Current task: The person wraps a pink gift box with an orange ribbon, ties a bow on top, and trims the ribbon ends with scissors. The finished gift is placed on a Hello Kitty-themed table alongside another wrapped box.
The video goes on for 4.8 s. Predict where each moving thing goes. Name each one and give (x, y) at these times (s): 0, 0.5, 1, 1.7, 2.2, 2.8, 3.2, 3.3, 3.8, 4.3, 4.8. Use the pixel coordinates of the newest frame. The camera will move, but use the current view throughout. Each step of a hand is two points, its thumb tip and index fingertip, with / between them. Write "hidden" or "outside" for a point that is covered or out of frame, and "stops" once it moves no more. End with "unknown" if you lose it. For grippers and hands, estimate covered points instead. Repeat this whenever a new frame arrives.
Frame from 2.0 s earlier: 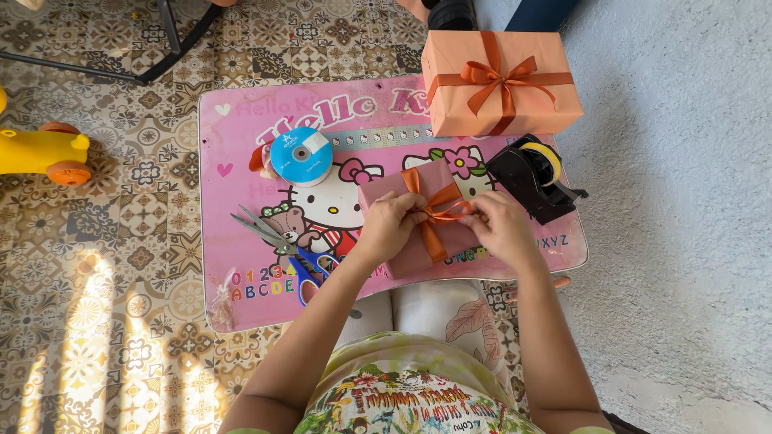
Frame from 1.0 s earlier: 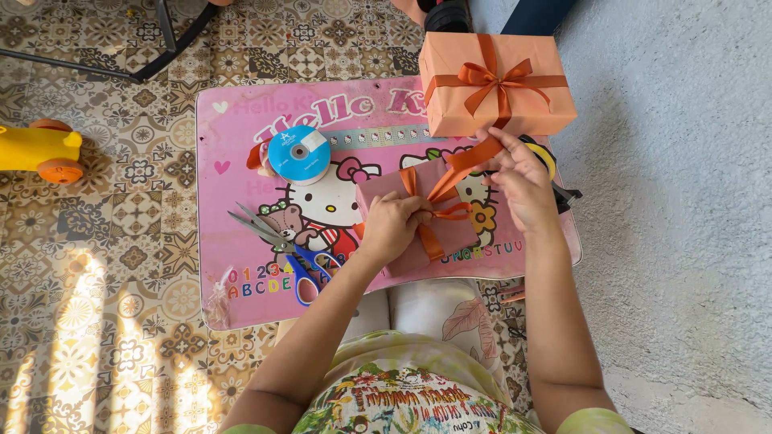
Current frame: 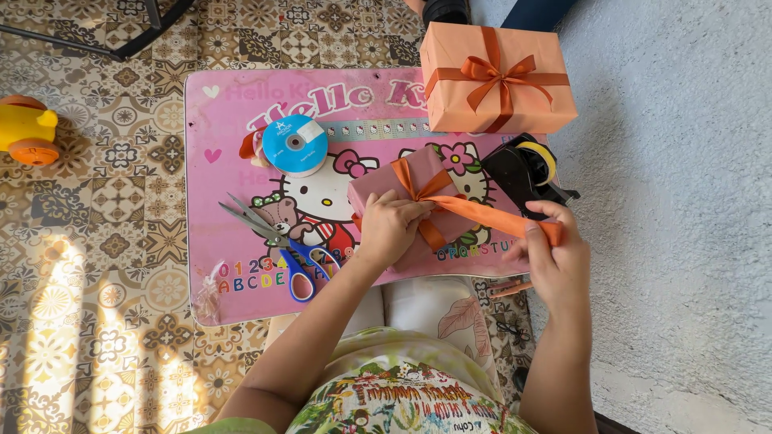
orange satin ribbon: (434, 203) (431, 205) (432, 204) (414, 204) (426, 210) (421, 207) (416, 205) stops
left hand: (422, 214)/(431, 206) (422, 209)/(424, 201) (424, 213)/(428, 207) (420, 215)/(408, 198) (410, 210)/(403, 194) (413, 212)/(408, 198) (413, 213)/(410, 204) (413, 216)/(410, 204) (407, 210)/(402, 202) (399, 208)/(405, 201) (383, 209)/(385, 203)
right hand: (532, 222)/(529, 207) (471, 273)/(467, 270) (457, 213)/(473, 194) (417, 204)/(423, 204) (431, 228)/(439, 228) (436, 214)/(447, 188) (429, 212)/(417, 200) (428, 213)/(416, 202) (424, 210)/(418, 202) (427, 208)/(419, 201) (444, 210)/(427, 195)

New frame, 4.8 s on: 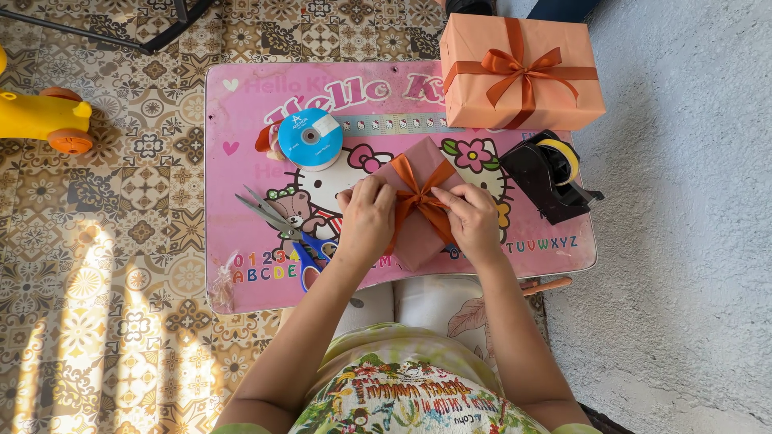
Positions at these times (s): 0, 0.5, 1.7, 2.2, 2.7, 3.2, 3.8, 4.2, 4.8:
orange satin ribbon: (420, 198) (421, 198) (425, 198) (422, 200) (424, 196) (423, 197) (423, 197) (437, 204) (434, 188)
left hand: (390, 200)/(393, 194) (386, 207)/(389, 191) (385, 188)/(387, 186) (376, 190)/(383, 189) (379, 209)/(364, 200) (406, 232)/(410, 216) (378, 231)/(369, 225) (433, 206)/(434, 197) (434, 191)/(427, 187)
right hand: (452, 204)/(435, 188) (453, 205)/(442, 183) (468, 201)/(471, 199) (475, 203)/(477, 199) (487, 205)/(507, 182) (477, 195)/(483, 195) (484, 214)/(485, 197) (461, 218)/(468, 201) (443, 240)/(453, 233)

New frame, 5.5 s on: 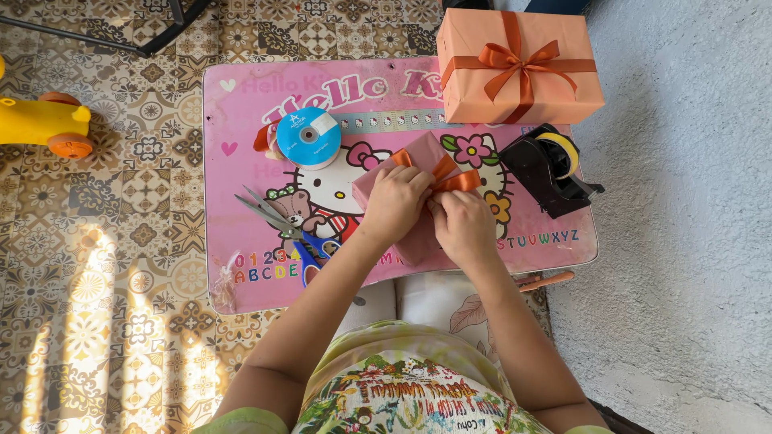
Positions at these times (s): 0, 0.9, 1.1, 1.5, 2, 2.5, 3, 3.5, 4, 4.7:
orange satin ribbon: (433, 184) (419, 190) (417, 188) (417, 193) (422, 197) (422, 193) (423, 194) (439, 203) stops
left hand: (425, 192)/(427, 183) (387, 213)/(384, 209) (377, 227)/(379, 222) (360, 244)/(356, 241) (402, 182)/(387, 176) (384, 187)/(379, 184) (392, 189)/(390, 176) (427, 208)/(434, 200) stops
right hand: (434, 203)/(436, 201) (420, 202)/(418, 187) (420, 201)/(417, 186) (420, 200)/(418, 186) (448, 185)/(459, 179) (456, 189)/(467, 193) (464, 198)/(476, 191) (448, 226)/(445, 238) (448, 240)/(446, 252) (464, 187)/(474, 187)

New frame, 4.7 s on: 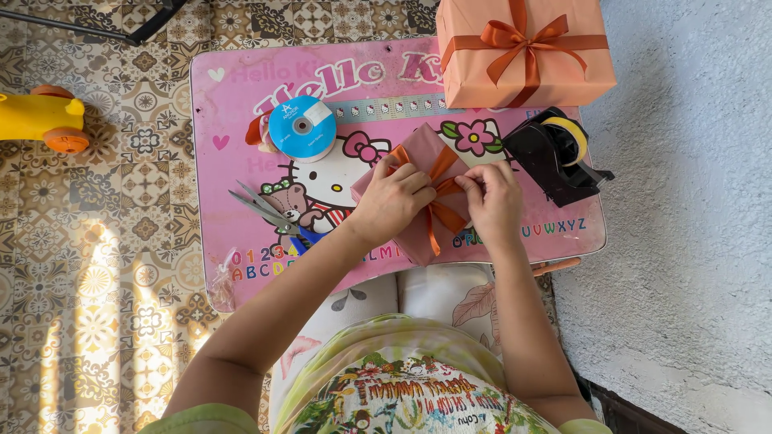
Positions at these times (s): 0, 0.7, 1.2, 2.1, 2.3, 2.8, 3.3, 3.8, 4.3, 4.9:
blue-handled scissors: (292, 229) (303, 228) (337, 284) (493, 251) (476, 242) (462, 228) (455, 224) (454, 219) stops
left hand: (421, 201)/(429, 194) (286, 217)/(279, 192) (307, 211)/(304, 196) (450, 206)/(444, 177) (451, 201)/(440, 173) (454, 197)/(439, 180) (449, 189)/(450, 186) stops
right hand: (462, 176)/(472, 176) (326, 278)/(318, 253) (369, 310)/(373, 280) (471, 314)/(486, 254) (459, 305)/(470, 246) (435, 285)/(454, 243) (424, 278)/(455, 235) (430, 277)/(454, 231) stops

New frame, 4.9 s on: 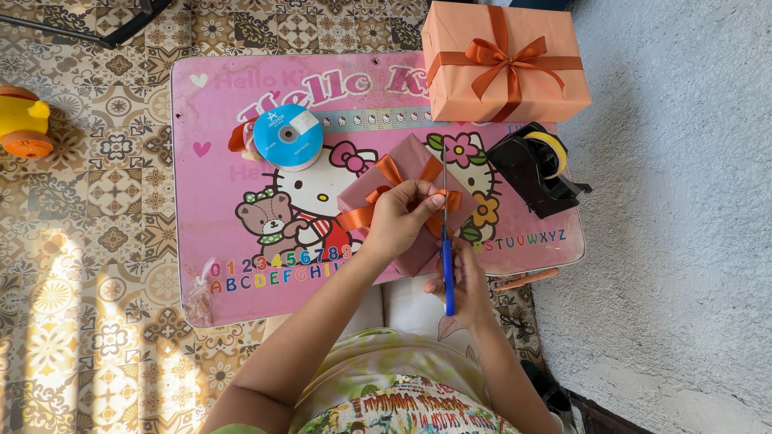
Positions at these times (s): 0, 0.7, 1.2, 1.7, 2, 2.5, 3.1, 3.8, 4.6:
blue-handled scissors: (445, 230) (444, 231) (446, 229) (448, 227) (447, 227) (455, 260) (451, 245) (448, 257) (448, 250)
right hand: (424, 290)/(440, 240) (425, 284)/(441, 249) (432, 286)/(439, 243) (433, 282)/(438, 243) (431, 276)/(439, 245) (448, 306)/(443, 295) (442, 288)/(442, 285) (433, 297)/(442, 298) (438, 290)/(442, 288)

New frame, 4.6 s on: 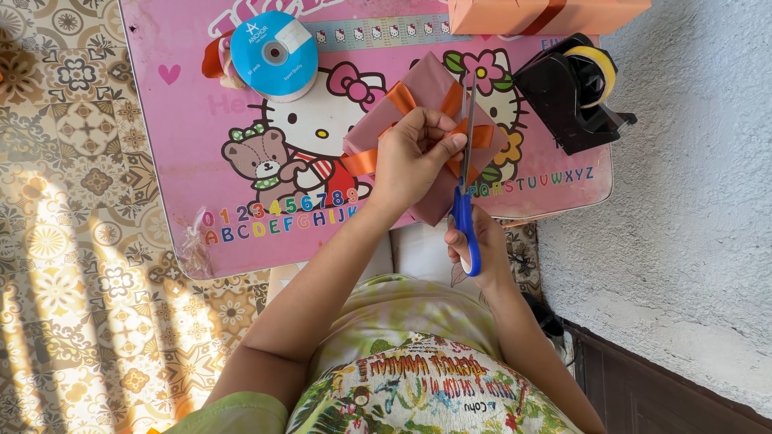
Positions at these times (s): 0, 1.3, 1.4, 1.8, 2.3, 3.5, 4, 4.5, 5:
left hand: (459, 138)/(450, 130) (461, 144)/(453, 134) (460, 145)/(453, 134) (461, 147)/(454, 136) (454, 133)/(457, 132) (461, 138)/(458, 137) (463, 141)/(456, 141) (463, 144)/(456, 142) (464, 145)/(461, 147)
right hand: (450, 235)/(452, 226) (456, 233)/(451, 218) (460, 235)/(451, 215) (457, 232)/(453, 218) (458, 240)/(450, 224) (458, 233)/(450, 215) (462, 234)/(448, 214) (459, 232)/(447, 208) (454, 227)/(453, 216)

